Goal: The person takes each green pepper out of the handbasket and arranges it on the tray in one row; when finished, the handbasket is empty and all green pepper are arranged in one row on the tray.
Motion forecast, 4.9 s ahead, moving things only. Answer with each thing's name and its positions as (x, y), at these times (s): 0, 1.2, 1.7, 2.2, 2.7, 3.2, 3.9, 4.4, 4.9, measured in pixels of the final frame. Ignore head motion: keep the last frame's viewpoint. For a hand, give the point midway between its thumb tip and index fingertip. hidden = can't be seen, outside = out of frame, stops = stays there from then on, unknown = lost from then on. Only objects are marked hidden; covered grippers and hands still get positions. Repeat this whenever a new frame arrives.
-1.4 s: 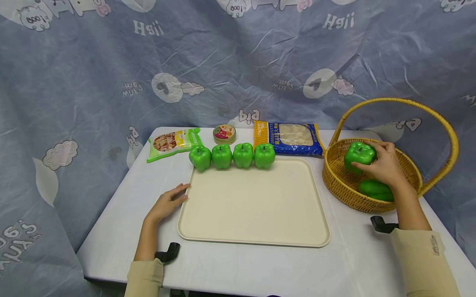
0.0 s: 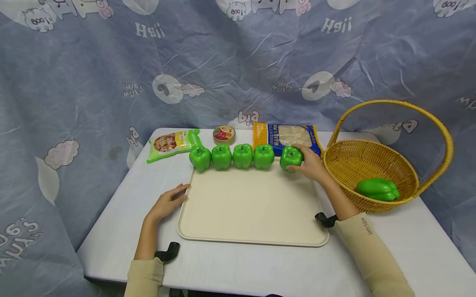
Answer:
green bell pepper: (378, 189) (378, 189) (378, 189) (378, 189) (376, 188) (375, 188) (366, 172) (348, 166) (323, 162)
right hand: (295, 156) (289, 153) (309, 151) (365, 163) (366, 178) (368, 179) (367, 159) (353, 159) (333, 160)

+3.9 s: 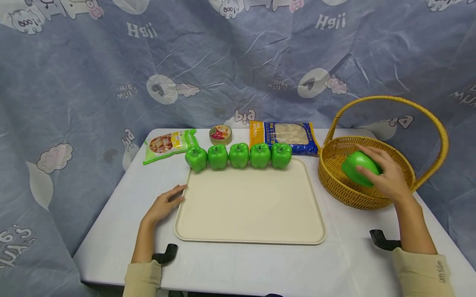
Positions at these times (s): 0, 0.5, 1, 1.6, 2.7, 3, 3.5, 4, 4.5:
green bell pepper: (361, 169) (344, 164) (319, 160) (311, 160) (306, 161) (309, 154) (305, 157) (301, 160) (301, 160)
right hand: (363, 156) (349, 156) (329, 158) (318, 158) (311, 161) (313, 154) (309, 151) (307, 157) (305, 157)

